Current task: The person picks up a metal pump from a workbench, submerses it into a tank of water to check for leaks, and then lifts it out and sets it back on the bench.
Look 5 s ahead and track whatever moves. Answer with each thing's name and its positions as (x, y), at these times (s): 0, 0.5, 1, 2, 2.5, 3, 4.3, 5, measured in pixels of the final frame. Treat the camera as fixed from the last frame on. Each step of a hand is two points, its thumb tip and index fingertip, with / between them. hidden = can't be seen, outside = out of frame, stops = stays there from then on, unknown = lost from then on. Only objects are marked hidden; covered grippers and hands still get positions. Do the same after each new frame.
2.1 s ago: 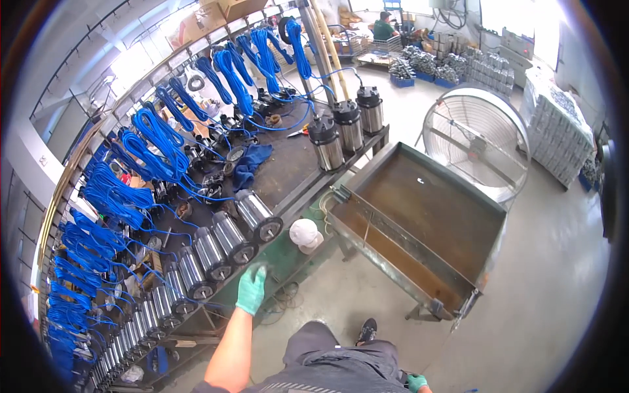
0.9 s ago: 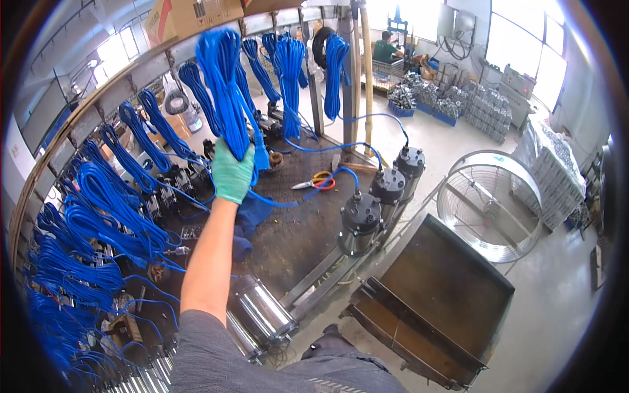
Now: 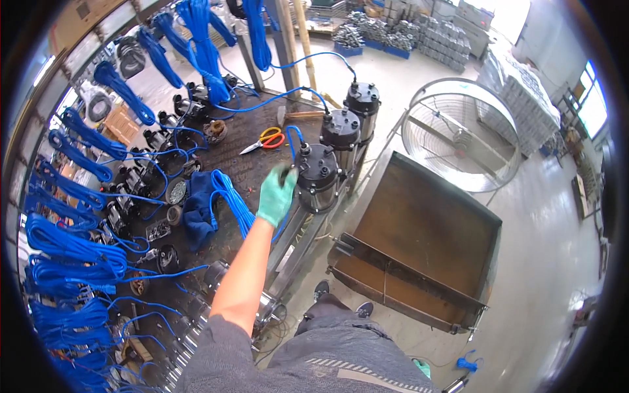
steel pump with black end caps: (317, 178) (313, 183) (272, 233) (377, 291) (397, 291) (396, 288) (391, 280) (387, 280)
left hand: (296, 171)/(290, 166) (305, 146)/(315, 147) (237, 218)/(251, 212) (332, 257)/(344, 262) (351, 268)/(344, 272) (372, 309)/(374, 301) (370, 276)/(358, 256) (366, 274)/(351, 258)
right hand: (414, 361)/(412, 360) (397, 379)/(395, 379) (377, 314)/(377, 313) (428, 289)/(427, 291) (441, 288)/(440, 293) (441, 287)/(441, 290) (455, 324)/(457, 328) (461, 316)/(459, 319)

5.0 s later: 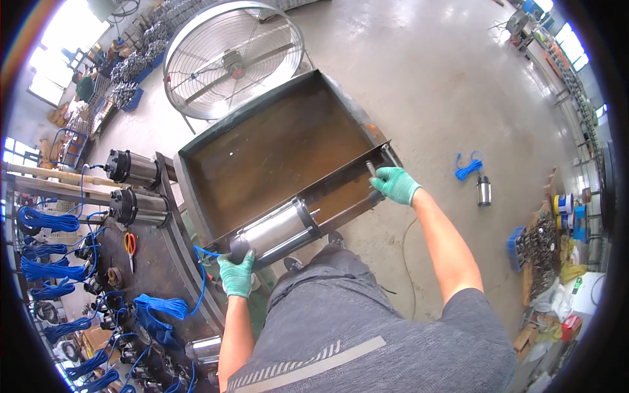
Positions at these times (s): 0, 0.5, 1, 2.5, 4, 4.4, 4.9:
steel pump with black end caps: (276, 233) (268, 230) (260, 235) (266, 234) (275, 234) stops
metal T-handle fitting with air valve: (372, 171) (328, 213) (325, 206) stops
left hand: (252, 251)/(233, 253) (245, 254)/(226, 254) (242, 260)/(222, 255) (245, 259)/(224, 254) (264, 253)/(237, 251) stops
right hand: (373, 182)/(377, 185) (332, 216)/(327, 210) (321, 211)/(315, 205) (318, 192)/(325, 205) (330, 207)/(319, 198) (320, 190)/(320, 195) (329, 206)/(330, 198)

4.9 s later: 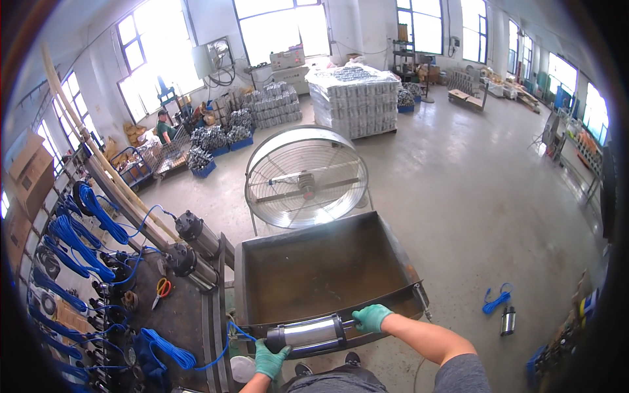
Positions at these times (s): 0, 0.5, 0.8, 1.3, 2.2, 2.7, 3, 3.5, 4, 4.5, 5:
metal air gun with hose: (423, 301) (423, 301) (423, 301) (423, 301) (383, 316) (373, 322) (373, 322) (399, 308) (427, 291) (419, 301) (419, 301)
left hand: (290, 348)/(267, 339) (293, 348)/(270, 338) (293, 348)/(271, 338) (285, 348)/(263, 337) (279, 349)/(260, 339) (283, 349)/(263, 338) (284, 350)/(263, 340) (281, 351)/(259, 342) (290, 348)/(269, 340) (239, 340)/(231, 329) (241, 339)/(240, 338)
right hand: (358, 326)/(361, 320) (357, 318)/(358, 322) (359, 310)/(361, 322) (393, 301)/(401, 297) (379, 309)/(374, 313) (370, 310)/(366, 315) (371, 310)/(367, 316) (393, 307)/(395, 300) (421, 285)/(428, 283) (339, 315)/(342, 308) (343, 315)/(344, 310)

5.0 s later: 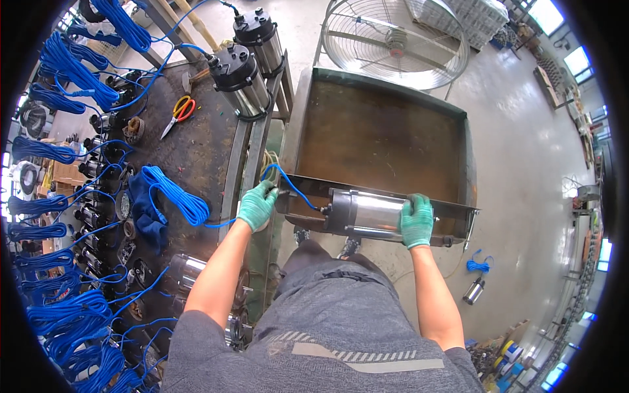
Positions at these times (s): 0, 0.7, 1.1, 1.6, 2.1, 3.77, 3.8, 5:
steel pump with black end caps: (371, 215) (372, 215) (373, 215) (373, 215) (373, 216) (360, 208) (360, 207) (368, 212)
metal T-handle plug: (276, 194) (313, 206) (314, 205) (311, 203) (312, 205) (288, 191) (287, 190) (302, 201)
left hand: (274, 190)/(273, 187) (306, 197)/(310, 204) (308, 195)/(317, 192) (311, 205)/(313, 193) (310, 210)/(315, 193) (284, 193)/(292, 189) (282, 191)/(291, 190) (298, 210)/(294, 208)

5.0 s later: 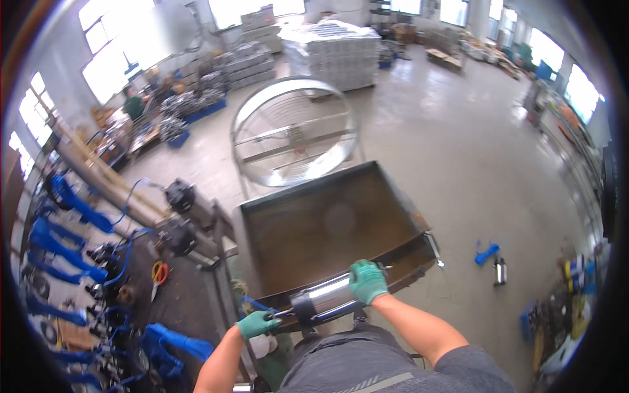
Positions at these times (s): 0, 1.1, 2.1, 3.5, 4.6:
metal air gun with hose: (433, 249) (433, 249) (433, 249) (433, 249) (368, 271)
left hand: (281, 323)/(278, 322) (271, 322)/(272, 318) (270, 306)/(278, 316) (271, 323)/(268, 312) (310, 311)/(295, 295)
right hand: (353, 274)/(355, 270) (343, 273)/(345, 270) (353, 271)/(353, 268) (346, 275)/(348, 270) (375, 299)/(376, 291)

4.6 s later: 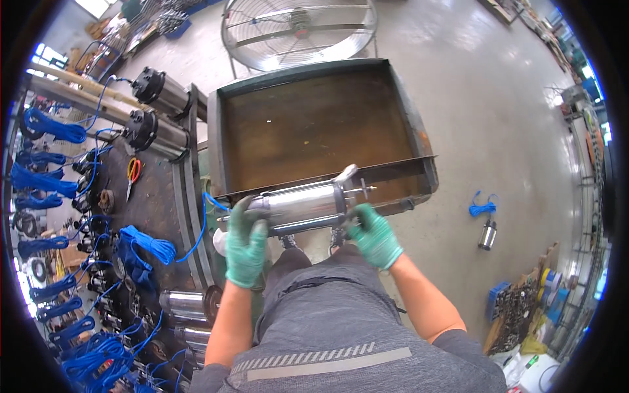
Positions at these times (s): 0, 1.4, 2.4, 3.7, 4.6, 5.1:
metal air gun with hose: (348, 187) (332, 197) (317, 216) (434, 183) (434, 183) hidden
metal T-handle plug: (225, 219) (244, 223) (234, 219) stops
thin dark metal hook: hidden hidden hidden (419, 221) (392, 187) (365, 176)
left hand: (264, 223)/(252, 199) (223, 209)/(228, 217) (297, 189)/(303, 182) (212, 211)/(213, 192) (235, 252)/(234, 258) (219, 223)/(223, 240)
right hand: (347, 224)/(351, 214) (324, 194)/(325, 182) (330, 236)/(329, 217) (425, 222)/(426, 214) (390, 186)/(396, 199) (388, 136)/(382, 150)

